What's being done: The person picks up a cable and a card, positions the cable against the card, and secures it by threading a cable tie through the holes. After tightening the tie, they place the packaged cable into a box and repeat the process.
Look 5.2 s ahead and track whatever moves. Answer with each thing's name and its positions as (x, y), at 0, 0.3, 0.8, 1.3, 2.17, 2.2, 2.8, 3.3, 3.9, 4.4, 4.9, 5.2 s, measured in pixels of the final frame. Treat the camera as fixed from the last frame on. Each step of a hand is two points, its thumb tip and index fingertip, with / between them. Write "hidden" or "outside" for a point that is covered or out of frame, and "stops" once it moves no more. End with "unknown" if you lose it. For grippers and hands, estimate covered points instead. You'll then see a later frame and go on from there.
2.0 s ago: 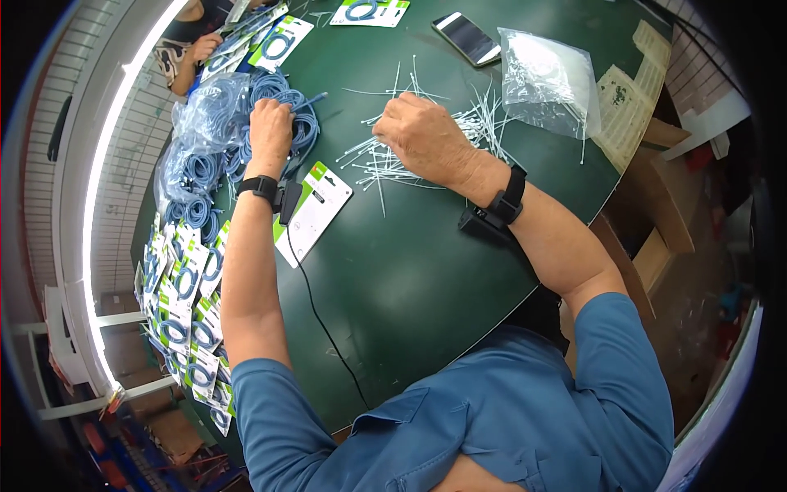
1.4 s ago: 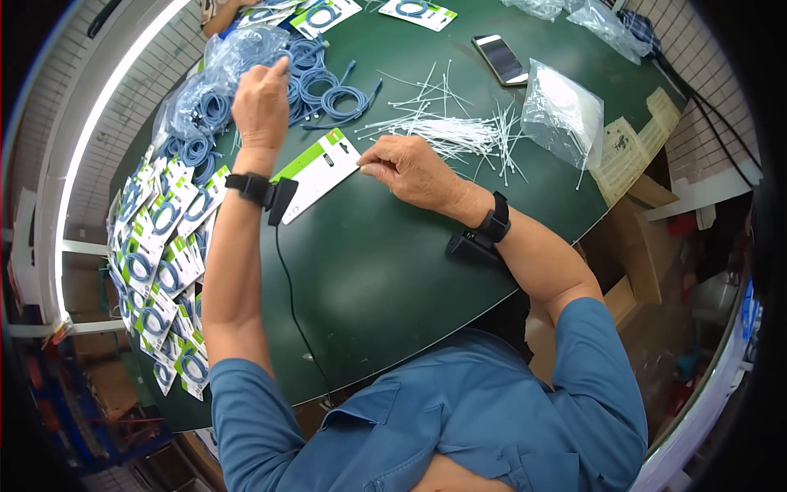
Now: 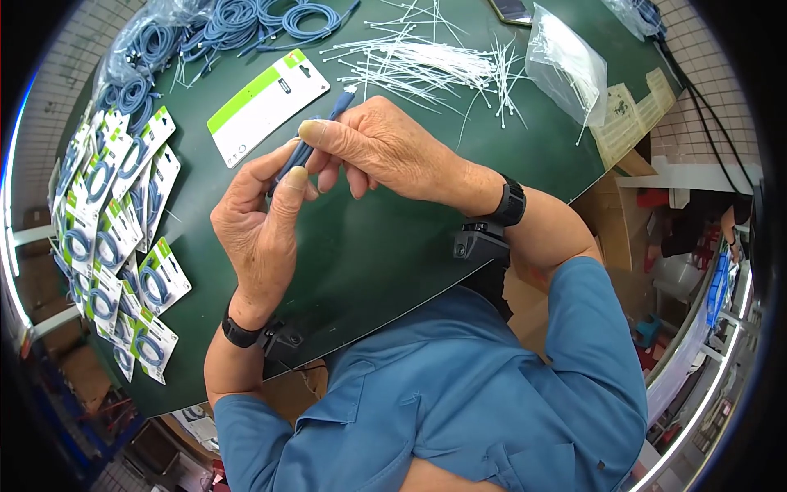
coiled blue USB cable: (299, 154) (262, 129) (264, 137) (285, 151) (311, 187) (311, 187) (305, 181) (288, 135) (293, 137) (269, 156) (301, 192) (297, 182)
left hand: (299, 171)/(299, 148) (273, 161)/(243, 113) (258, 164)/(248, 116) (234, 137)/(282, 124) (312, 172)/(308, 146) (314, 177)/(308, 149) (313, 171)/(305, 143) (358, 184)/(315, 107) (333, 172)/(329, 153) (309, 201)/(312, 183) (303, 237)/(324, 225) (308, 227)/(324, 218)
right hand: (302, 127)/(318, 178) (298, 122)/(299, 155) (281, 197)/(277, 221) (308, 114)/(285, 150) (308, 168)/(336, 191) (308, 172)/(337, 193) (307, 182)/(342, 195) (313, 124)/(327, 156) (311, 121)/(291, 107) (311, 185)/(296, 165) (338, 226)/(327, 204) (334, 215)/(324, 196)

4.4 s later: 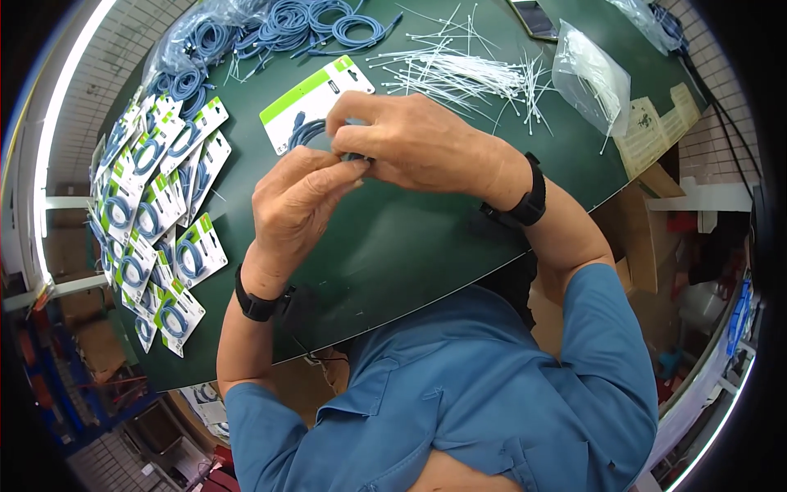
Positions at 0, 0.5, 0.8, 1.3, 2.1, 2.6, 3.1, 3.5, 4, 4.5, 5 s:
coiled blue USB cable: (322, 138) (348, 171) (345, 163) (370, 63) (383, 54) (378, 65) (384, 49) (323, 111) (326, 109) (308, 157) (320, 132)
green and white packaging card: (314, 102) (314, 102) (314, 102) (314, 102) (313, 95) (302, 104) (271, 73) (343, 169) (330, 175) (316, 194) (322, 154)
left hand: (354, 180)/(359, 162) (345, 214)/(365, 202) (350, 208)/(366, 197) (312, 112)/(298, 81) (317, 115)/(301, 81) (297, 114)/(292, 89) (255, 92)/(254, 87) (329, 187)/(324, 178) (337, 226)/(325, 192) (306, 205)/(328, 192) (333, 178)/(341, 155)
right hand: (356, 168)/(345, 148) (379, 203)/(370, 183) (376, 194)/(368, 176) (386, 97)/(381, 84) (390, 79)/(390, 70) (384, 88)/(384, 78) (391, 80)/(388, 69) (343, 139)/(338, 123) (344, 138)/(334, 115) (336, 187)/(329, 173) (346, 166)/(338, 150)

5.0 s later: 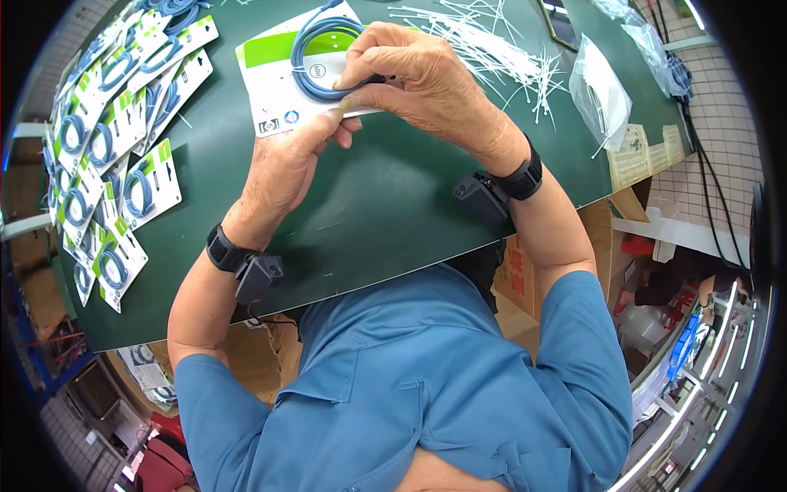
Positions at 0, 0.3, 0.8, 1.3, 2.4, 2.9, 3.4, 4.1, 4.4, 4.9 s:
coiled blue USB cable: (332, 58) (321, 81) (316, 96) (316, 97) (312, 93) (274, 80) (279, 85) (276, 93) (285, 106) (304, 144)
green and white packaging card: (325, 84) (320, 93) (327, 119) (324, 120) (305, 105) (290, 88) (299, 96) (299, 99) (296, 106) (313, 132)
white cable tie: hidden hidden hidden hidden hidden hidden hidden (463, 16) (453, 4) (446, 9)
left hand: (331, 113)/(343, 91) (319, 104)/(328, 93) (306, 92)/(315, 92) (307, 94)/(316, 97) (304, 96)/(305, 87) (263, 83)/(265, 74) (270, 90)/(265, 78) (268, 96)/(260, 81) (274, 106)/(264, 94) (276, 147)/(275, 139)
right hand: (350, 103)/(347, 82) (338, 122)/(332, 102) (340, 126)/(329, 109) (340, 133)/(336, 115) (330, 132)/(318, 110) (448, 39)/(450, 30) (456, 41)/(459, 40) (461, 15)/(461, 14) (458, 9)/(453, 11) (447, 13)/(448, 10)

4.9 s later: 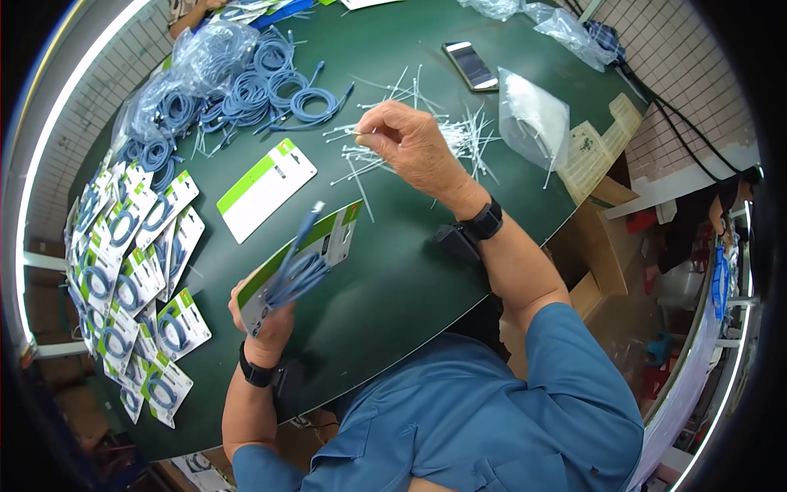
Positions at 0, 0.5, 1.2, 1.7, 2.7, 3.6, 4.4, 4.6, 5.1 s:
coiled blue USB cable: (295, 276) (373, 325) (400, 333) (421, 339) (385, 316) (276, 191) (283, 193) (285, 195) (289, 189)
green and white packaging card: (299, 264) (342, 314) (353, 331) (361, 344) (342, 320) (283, 191) (291, 194) stops
white cable tie: (360, 132) (333, 200) (323, 281) (319, 281) (310, 271) (303, 238) (301, 250) (301, 251) (309, 236)
left hand: (274, 283)/(271, 278) (321, 320)/(319, 299) unknown
right hand: (362, 134)/(362, 132) (340, 201)/(336, 198) (333, 289)/(326, 279) (327, 286)/(321, 275) (318, 272)/(306, 263) (317, 227)/(303, 227) (311, 246)/(308, 244) (317, 241)/(309, 241) (314, 226)/(304, 226)

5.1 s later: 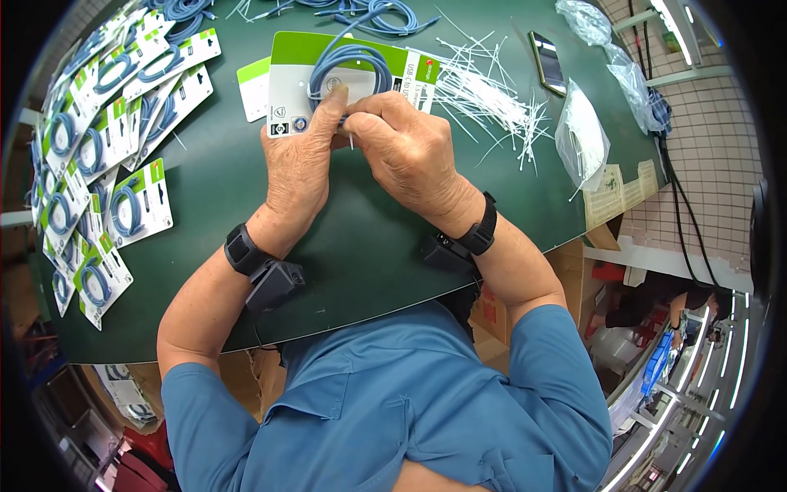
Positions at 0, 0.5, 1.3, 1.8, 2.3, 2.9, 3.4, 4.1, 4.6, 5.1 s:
coiled blue USB cable: (350, 77) (361, 72) (347, 59) (345, 59) (352, 64) (364, 84) (372, 76) (374, 80) (378, 82) (369, 93)
green and white packaging card: (350, 82) (354, 80) (348, 64) (344, 64) (350, 71) (361, 89) (367, 85) (367, 85) (368, 83) (363, 93)
white cable tie: (350, 138) (350, 129) (339, 153) (338, 161) (343, 164) (384, 81) (370, 129) (374, 141) (373, 141) (368, 135)
left hand: (339, 91)/(331, 78) (340, 90)/(333, 75) (330, 75)/(320, 54) (325, 78)/(329, 67) (330, 83)/(324, 68) (351, 98)/(346, 82) (355, 96)/(353, 86) (356, 98)/(355, 93) (360, 102)/(361, 98) (348, 114)/(349, 103)
right hand: (359, 129)/(353, 125) (358, 121)/(354, 117) (352, 155)/(348, 151) (342, 179)/(345, 175) (341, 161)/(352, 153) (382, 94)/(384, 84) (386, 122)/(372, 118) (389, 134)/(383, 128) (385, 123)/(381, 120) (376, 147)/(368, 132)

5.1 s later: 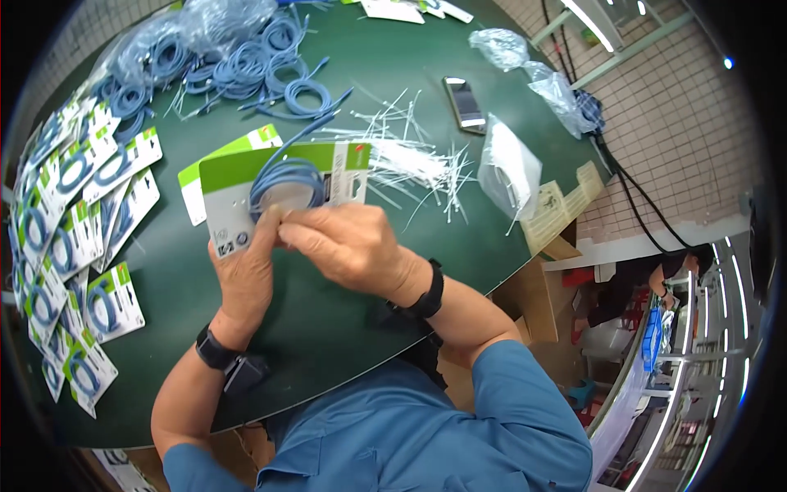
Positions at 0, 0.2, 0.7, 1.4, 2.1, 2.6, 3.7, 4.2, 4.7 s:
coiled blue USB cable: (288, 188) (286, 192) (268, 189) (316, 214) (313, 230) (297, 229) hidden hidden hidden
green and white packaging card: (283, 189) (283, 192) (266, 187) (314, 210) (322, 221) (309, 224) hidden hidden hidden
white cable tie: (288, 233) (286, 232) (279, 228) (298, 247) (328, 160) hidden hidden hidden hidden
left hand: (273, 212)/(273, 201) (272, 209)/(271, 199) (257, 203)/(249, 186) (301, 224)/(292, 193) (298, 233)/(300, 203) (280, 235)/(282, 206) (198, 173)/(196, 170) (261, 230)/(290, 202) (312, 235)/(284, 173)
right hand: (302, 239)/(289, 229) (301, 239)/(290, 226) (311, 218)/(303, 209) (364, 229)/(345, 204) (320, 193)/(319, 198) (306, 193)/(310, 200) (371, 157)/(359, 129) (430, 178)/(417, 158) (323, 216)/(322, 194)

